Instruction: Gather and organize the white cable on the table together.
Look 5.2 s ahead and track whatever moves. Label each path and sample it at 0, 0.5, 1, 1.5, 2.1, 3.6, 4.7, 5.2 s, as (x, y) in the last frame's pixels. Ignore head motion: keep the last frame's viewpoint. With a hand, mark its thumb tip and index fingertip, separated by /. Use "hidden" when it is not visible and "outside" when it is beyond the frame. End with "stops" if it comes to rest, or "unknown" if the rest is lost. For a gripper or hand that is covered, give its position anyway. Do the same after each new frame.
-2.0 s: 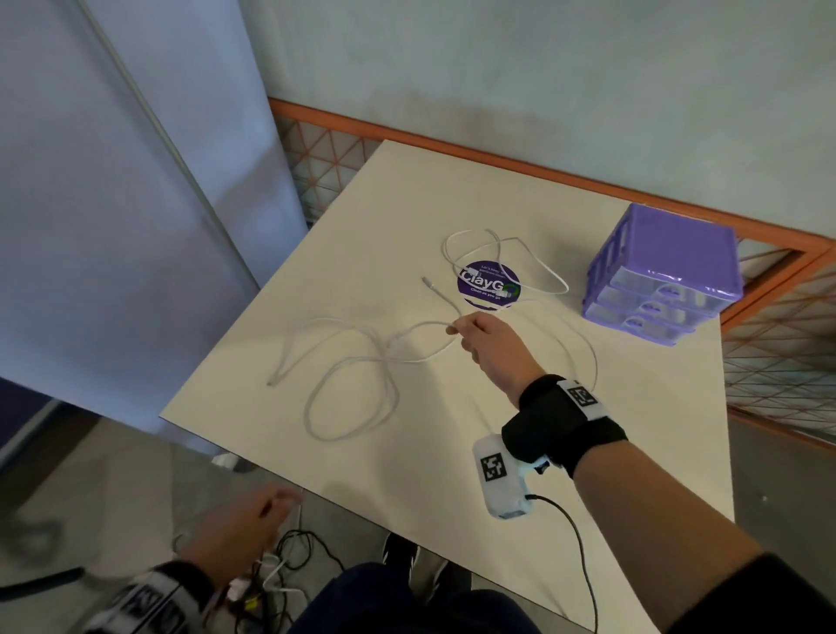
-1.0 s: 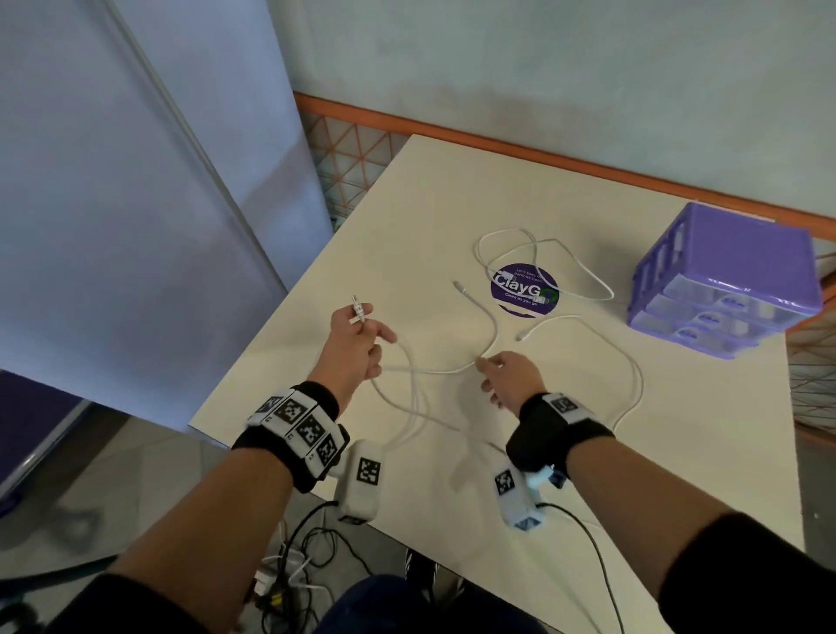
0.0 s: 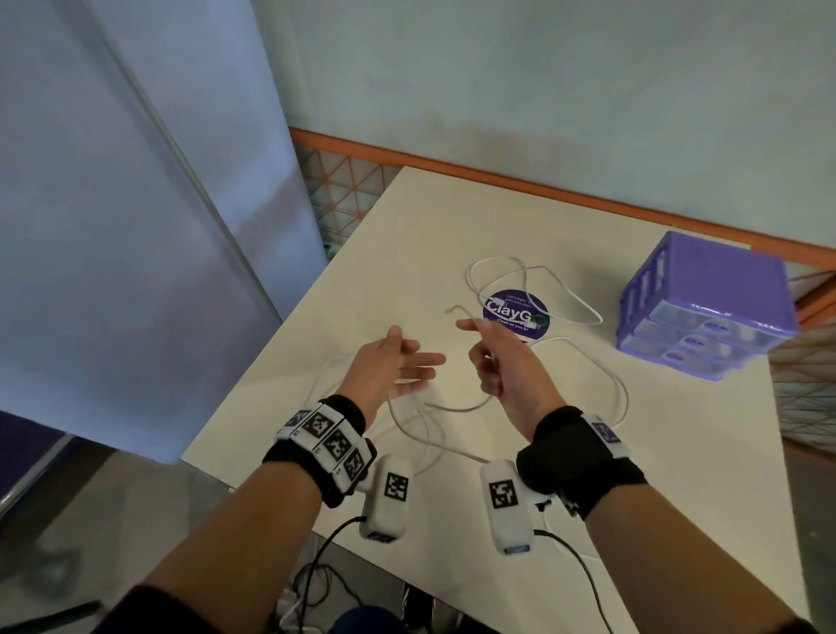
white cable bunch: (444, 408) (471, 375) (456, 406) (463, 400) (492, 404) (470, 347) (458, 325) (479, 323)
left hand: (397, 322)/(415, 348) (425, 291)/(452, 292) (421, 292)/(443, 300) (439, 305)/(447, 298) (444, 286)/(456, 310) (440, 255)/(458, 240) (380, 214)/(400, 237) (433, 275)/(416, 332)
right hand: (480, 323)/(456, 327) (484, 380)/(473, 396) (512, 327)/(501, 333) (542, 300)/(559, 302) (523, 299)/(498, 300) (494, 367)/(481, 382) (480, 327)/(488, 380) (517, 291)/(516, 336)

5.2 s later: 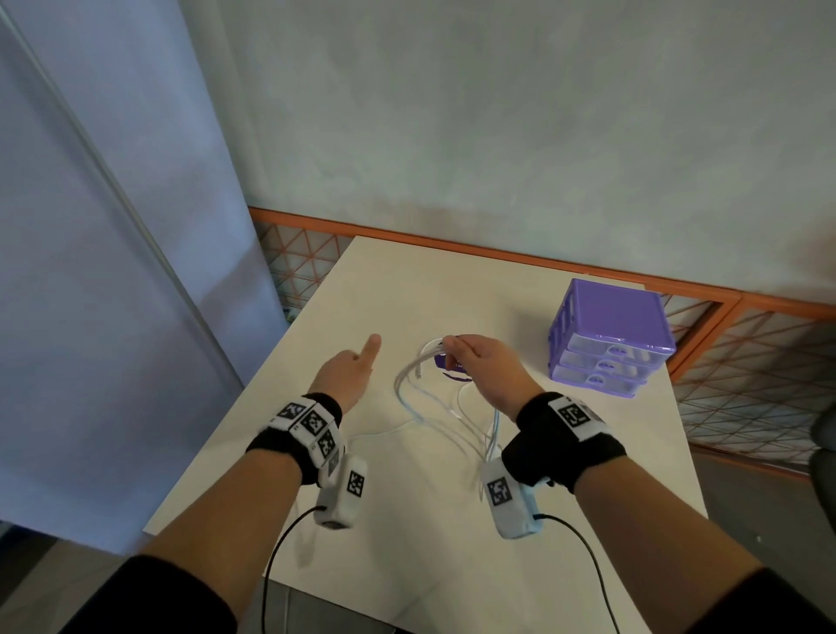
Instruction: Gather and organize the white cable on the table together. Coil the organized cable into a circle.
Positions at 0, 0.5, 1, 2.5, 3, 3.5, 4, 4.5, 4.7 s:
white cable bunch: (421, 363) (421, 301) (462, 213) (498, 210) (506, 231) (505, 261) (457, 307) (447, 297) (452, 283)
left hand: (381, 329)/(371, 378) (376, 279)/(383, 306) (449, 314)/(441, 306) (420, 308)/(419, 331) (419, 312)/(417, 347) (405, 310)/(387, 344) (397, 286)/(385, 322) (416, 275)/(407, 312) (418, 279)/(418, 313)
right hand: (448, 335)/(451, 371) (449, 325)/(465, 369) (495, 247)/(486, 248) (563, 146)/(555, 147) (595, 166)/(596, 163) (609, 208)/(601, 218) (567, 320)/(553, 317) (442, 314)/(474, 344) (458, 287)/(475, 308)

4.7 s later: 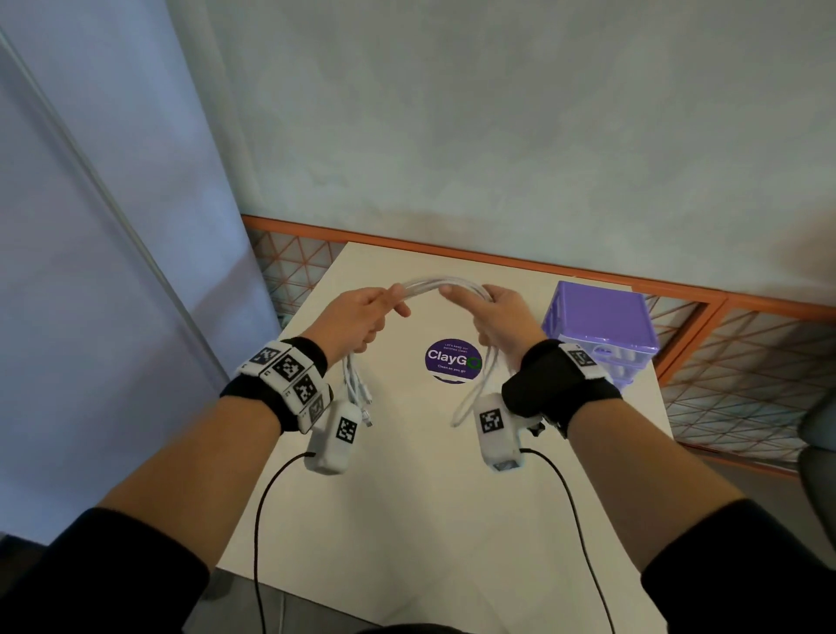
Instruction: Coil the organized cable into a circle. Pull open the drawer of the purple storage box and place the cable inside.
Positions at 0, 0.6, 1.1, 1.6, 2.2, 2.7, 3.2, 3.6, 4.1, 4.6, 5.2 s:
white cable bunch: (438, 282) (451, 279) (443, 277) (443, 278) (438, 285) (442, 283) (439, 331) (467, 336) (526, 360) (627, 392) (617, 382)
left hand: (404, 279)/(405, 312) (474, 328)/(439, 331) (461, 325)/(448, 327) (463, 306)/(440, 321) (462, 310)/(442, 338) (424, 264)/(424, 312) (451, 270)/(463, 304) (467, 278)/(477, 308) (551, 324)/(525, 336) (604, 344)/(592, 353) (570, 340)/(578, 321)
right hand: (443, 287)/(461, 307) (496, 256)/(493, 262) (483, 226)/(463, 257) (485, 228)/(485, 257) (488, 221)/(484, 248) (513, 253)/(491, 255) (425, 332)/(425, 328) (444, 343)/(450, 343) (514, 366)/(525, 359) (595, 388)/(597, 406) (587, 366)/(583, 376)

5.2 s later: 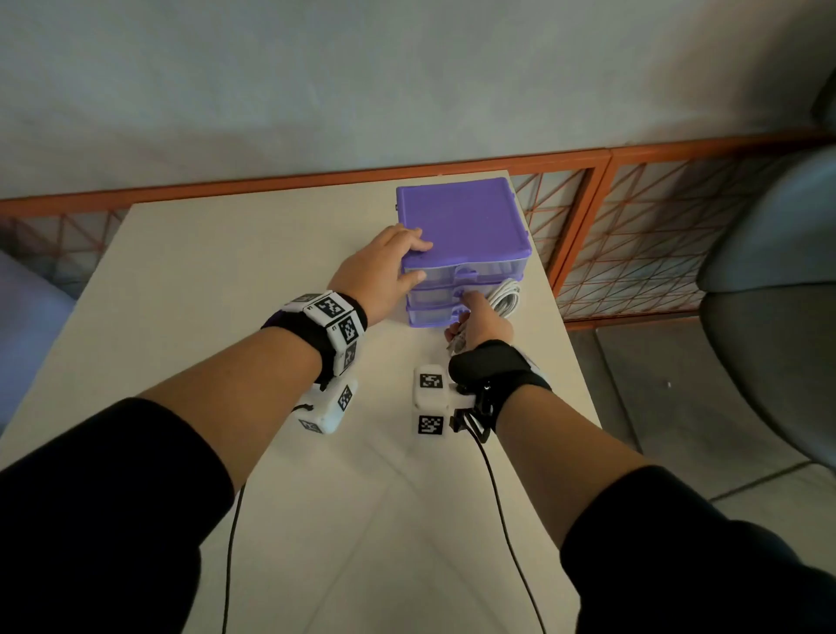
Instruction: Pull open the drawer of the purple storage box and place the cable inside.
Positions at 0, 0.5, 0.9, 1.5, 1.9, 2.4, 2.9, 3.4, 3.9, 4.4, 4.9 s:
white cable bunch: (498, 303) (505, 378) (519, 351) (445, 298) (437, 296) (444, 297) (443, 317) (443, 311) (459, 296) (459, 296) hidden
clear drawer with purple handle: (462, 290) (464, 341) (438, 342) (438, 342) (438, 342) (438, 342) (438, 342) (438, 342) (459, 322) (462, 303) (459, 292)
left hand: (419, 271)/(425, 241) (422, 268)/(426, 239) (417, 268)/(425, 239) (419, 267)/(426, 240) (419, 268)/(427, 240) (419, 268)/(426, 240) (419, 267)/(427, 239) (417, 266)/(425, 239) (441, 301)/(397, 233) (441, 303)/(406, 254) (416, 288)/(399, 260)
right hand: (454, 296)/(453, 311) (466, 360)/(466, 384) (479, 332)/(501, 354) (425, 302)/(452, 297) (428, 304)/(467, 297) (417, 301)/(492, 290) (436, 339)/(453, 308) (441, 341)/(445, 321) (478, 340)/(528, 285) (486, 310)/(513, 267) (508, 284)/(513, 272)

